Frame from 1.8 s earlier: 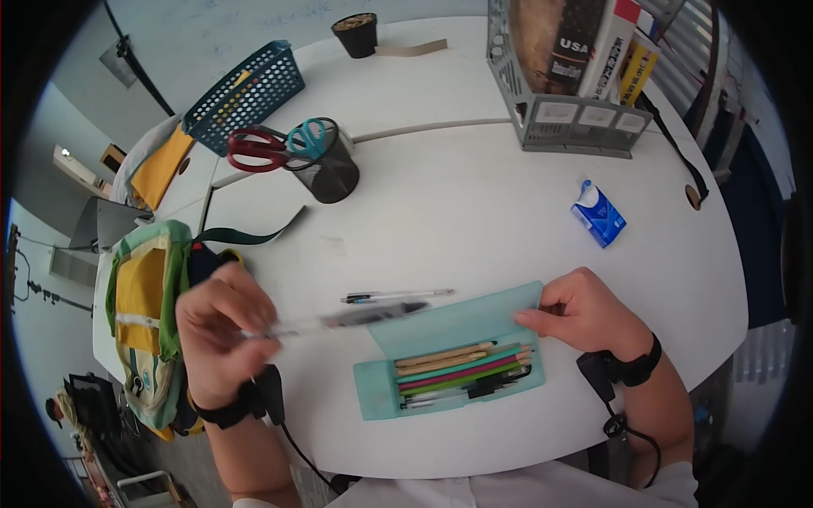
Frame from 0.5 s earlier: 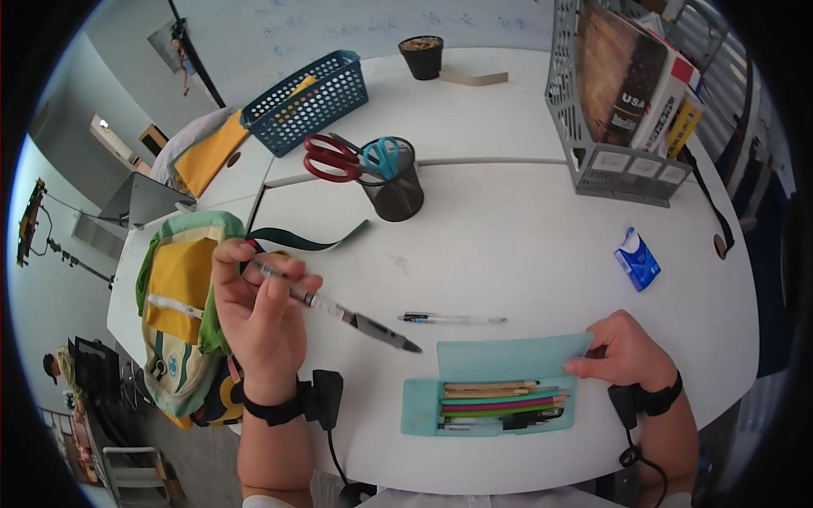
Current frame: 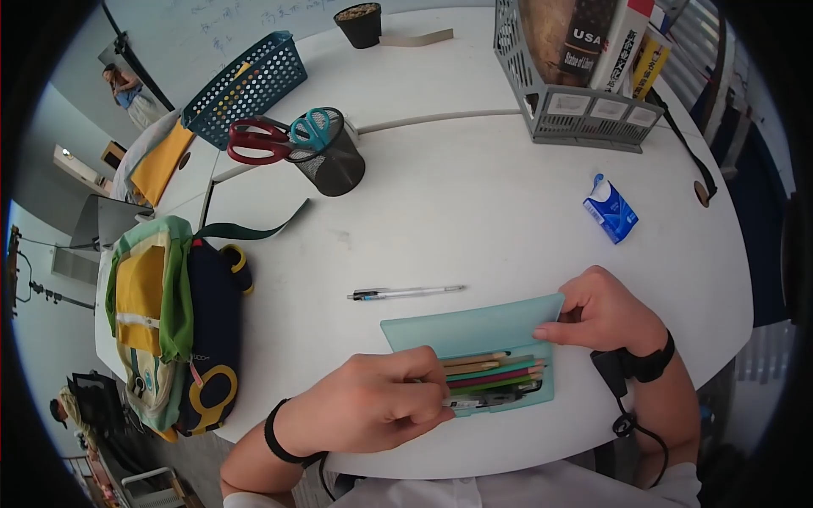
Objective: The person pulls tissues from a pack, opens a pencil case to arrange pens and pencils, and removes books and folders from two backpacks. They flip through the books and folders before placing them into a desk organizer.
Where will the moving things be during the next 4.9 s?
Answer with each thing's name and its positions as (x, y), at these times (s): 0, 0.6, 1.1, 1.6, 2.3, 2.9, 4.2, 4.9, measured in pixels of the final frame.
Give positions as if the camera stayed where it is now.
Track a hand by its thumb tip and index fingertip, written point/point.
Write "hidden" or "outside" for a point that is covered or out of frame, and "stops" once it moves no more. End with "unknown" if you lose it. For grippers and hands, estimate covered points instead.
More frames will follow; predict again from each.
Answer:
pen with dark gray grip: (480, 399) (458, 404) (472, 400) (476, 404) (476, 404) hidden hidden hidden
slim clear pen: (408, 292) (408, 292) (408, 292) (408, 292) (468, 387) hidden hidden hidden
teal plastic pencil case: (473, 376) (459, 379) (463, 377) (460, 378) (466, 377) (472, 385) (438, 138) (445, 129)
black mesh pen holder: (330, 156) (330, 156) (330, 156) (330, 156) (330, 156) (330, 156) (328, 157) (445, 349)
large red-handled scissors: (276, 145) (276, 145) (276, 145) (276, 145) (276, 145) (276, 145) (274, 145) (371, 288)
small blue-handled scissors: (314, 133) (314, 133) (314, 133) (314, 133) (314, 133) (314, 133) (309, 135) (408, 318)
left hand: (443, 420)/(409, 421) (352, 339)/(338, 328) (432, 421)/(430, 407) (352, 303)/(344, 288) (403, 410)/(401, 395) (410, 420)/(425, 397) (318, 207)/(299, 154) (384, 374)/(370, 352)
right hand: (538, 334)/(570, 333) (540, 342)/(553, 335) (538, 340)/(560, 337) (543, 344)/(557, 335) (547, 311)/(551, 329) (553, 392)/(544, 369) (495, 157)/(494, 135) (428, 397)/(430, 252)

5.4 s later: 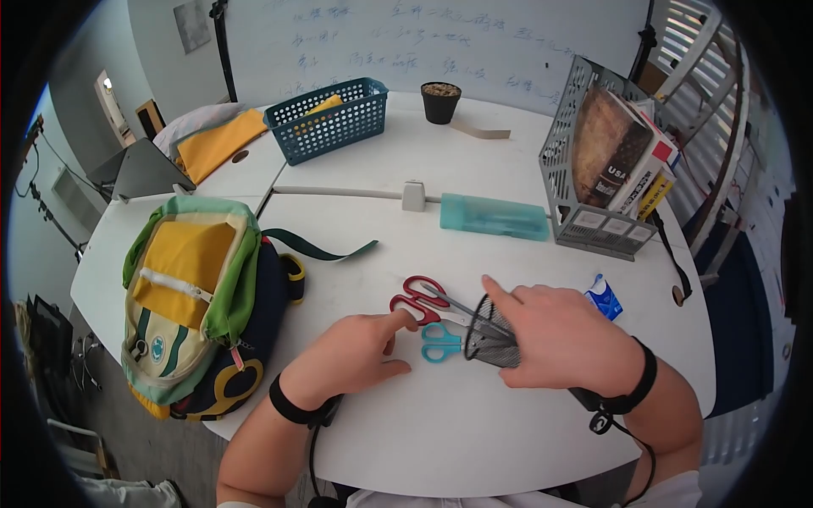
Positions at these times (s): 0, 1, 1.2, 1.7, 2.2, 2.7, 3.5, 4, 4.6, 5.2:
black mesh pen holder: (499, 334) (547, 360) (544, 364) (543, 363) (539, 363) (530, 368) (532, 364) (535, 365) (540, 373) (538, 372)
large red-handled scissors: (437, 307) (447, 308) (447, 308) (447, 308) (447, 308) (447, 308) (447, 308) (447, 308) (440, 311) (457, 319)
small blue-handled scissors: (450, 343) (413, 359) (405, 340) (433, 335) (447, 339) (500, 369) (527, 366) (542, 372) (524, 382) (523, 382)
gray pencil: (455, 302) (468, 297) (468, 297) (468, 297) (468, 297) (468, 297) (468, 297) (468, 297) (468, 297) (491, 296)
left hand: (405, 371)/(412, 336) (376, 374)/(378, 360) (370, 351)/(373, 338) (400, 353)/(396, 323) (414, 346)/(410, 335) (456, 385)/(459, 369) (486, 381)/(485, 374) (497, 389)/(505, 374) (412, 311)/(427, 304) (446, 289)/(459, 285)
right hand: (514, 369)/(499, 284) (540, 403)/(539, 327) (539, 404)/(538, 328) (542, 394)/(548, 320) (541, 392)/(549, 318) (536, 392)/(537, 331) (536, 388)/(541, 325) (538, 391)/(542, 330) (543, 400)/(546, 336) (542, 407)/(542, 336)

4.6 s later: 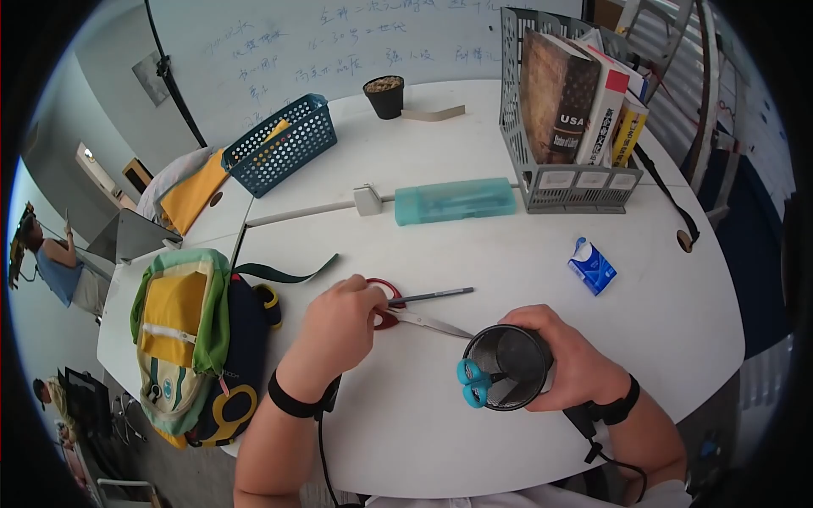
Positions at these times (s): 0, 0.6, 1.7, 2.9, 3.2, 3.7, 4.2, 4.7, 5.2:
black mesh pen holder: (508, 367) (505, 367) (499, 370) (500, 381) (503, 378) (504, 359) (506, 358) (504, 356) (460, 351)
large red-handled scissors: (399, 314) (417, 319) (332, 359) (455, 432) (460, 420) (455, 395) (454, 397) (451, 391) (398, 342)
small blue-handled scissors: (480, 382) (478, 383) (468, 385) (465, 392) (472, 377) (475, 351) (479, 346) (477, 348) (460, 327)
gray pencil: (422, 296) (447, 290) (456, 278) (456, 278) (476, 286) (379, 287) (469, 370) (469, 374) (436, 320)
left hand: (369, 319)/(384, 309) (399, 291)/(413, 284) (297, 389)/(293, 341) (418, 323)/(417, 314) (446, 293)/(462, 275) (390, 298)/(381, 282) (454, 384)/(466, 364) (425, 379)/(432, 352) (458, 417)/(430, 315)
right hand: (520, 395)/(506, 327) (518, 403)/(502, 327) (513, 404)/(495, 331) (517, 404)/(494, 339) (517, 404)/(496, 335) (508, 400)/(496, 323) (503, 403)/(497, 321) (501, 404)/(497, 321) (443, 400)/(460, 309)

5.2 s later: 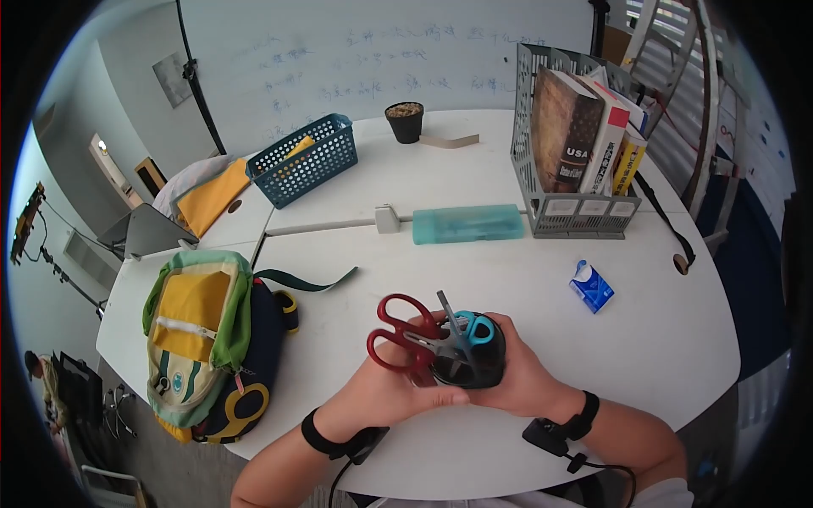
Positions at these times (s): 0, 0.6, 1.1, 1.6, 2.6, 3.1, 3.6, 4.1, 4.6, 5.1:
teal plastic pencil case: (467, 224) (467, 224) (467, 224) (467, 224) (477, 224) (439, 334) (437, 343) (435, 341) (436, 266) (442, 234)
black mesh pen holder: (471, 356) (377, 272) (357, 230) stops
large red-handled scissors: (419, 342) (338, 250) (322, 219) stops
small blue-handled scissors: (474, 331) (375, 246) (351, 207) stops
gray pencil: (453, 324) (361, 236) (337, 204) stops
blue tissue pack: (591, 287) (591, 287) (579, 286) (472, 344) (479, 346) (481, 328) (467, 341) (466, 339) (462, 258) (465, 220)
left hand: (470, 411)/(446, 322) (388, 281)/(349, 245) (354, 245)/(334, 235) (446, 345)/(429, 346) (442, 247)/(437, 226) (395, 357)/(394, 345) (437, 381)/(458, 345) (432, 384)/(459, 339) (350, 354)/(353, 321) (353, 361)/(358, 326)
right hand: (454, 400)/(472, 319) (564, 312)/(566, 268) (579, 308)/(587, 259) (482, 368)/(487, 346) (489, 363)/(471, 319) (490, 352)/(490, 315) (471, 367)/(471, 336) (470, 365)/(465, 326) (474, 280)/(466, 249) (479, 242)/(473, 212)

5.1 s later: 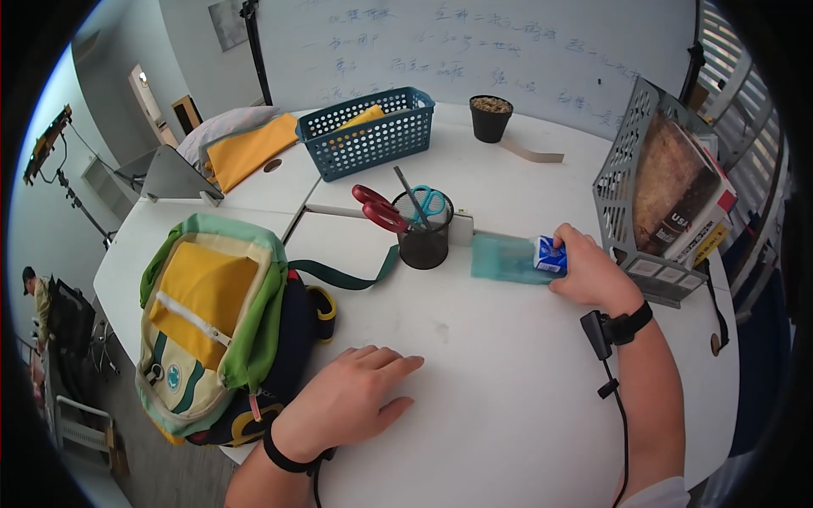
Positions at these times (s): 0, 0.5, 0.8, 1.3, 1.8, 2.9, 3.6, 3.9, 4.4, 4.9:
green and cream backpack with yellow pocket: (207, 315) (207, 315) (206, 312) (339, 443) (498, 464) (497, 465) (488, 450) (489, 449) (483, 454) (481, 462)
left hand: (405, 403)/(420, 364) (284, 447)/(270, 402) (186, 402)/(175, 381) outside outside outside outside outside outside outside
right hand: (560, 284)/(561, 249) (574, 282)/(592, 232) (578, 357)/(583, 309) (529, 485)/(518, 454) (585, 458)/(587, 460) outside outside (531, 507)/(532, 501) outside outside

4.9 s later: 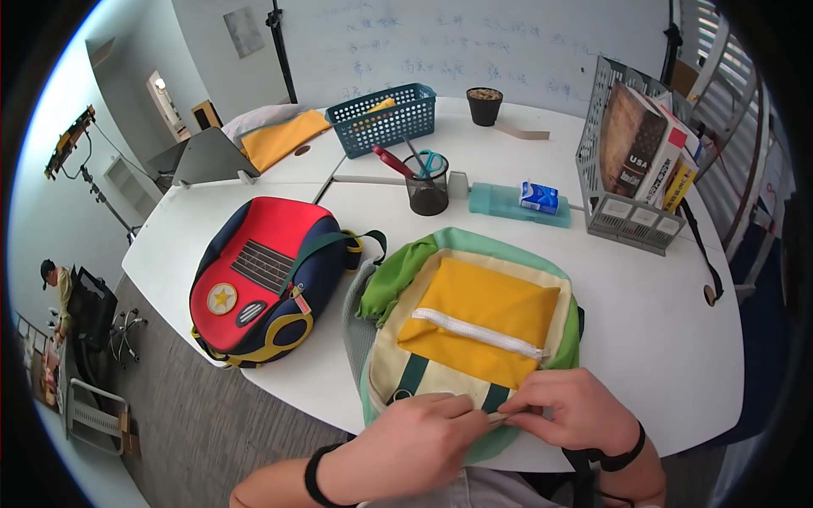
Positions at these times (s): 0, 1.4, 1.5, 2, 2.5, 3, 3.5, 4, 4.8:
green and cream backpack with yellow pocket: (470, 337) (474, 333) (471, 332) (468, 329) (457, 328) (465, 327) (477, 302) (495, 298) (479, 314)
stack of books and folders: hidden hidden hidden (485, 378) (485, 378) (451, 348) (409, 310) (361, 263) (635, 306)
left hand: (460, 444)/(474, 435) (384, 423)/(401, 421) (359, 400)/(371, 399) (348, 334)/(356, 334) (439, 375)/(481, 307) (438, 336)/(454, 313) (470, 319)/(490, 293) (222, 300)/(198, 238) (462, 440)/(481, 353)
right hand: (515, 422)/(509, 412) (458, 450)/(466, 431) (469, 446)/(475, 430) (542, 355)/(520, 340) (530, 294)/(503, 283) (539, 303)/(519, 268) (531, 302)/(522, 282) (531, 344)/(523, 325) (675, 330)/(651, 300)

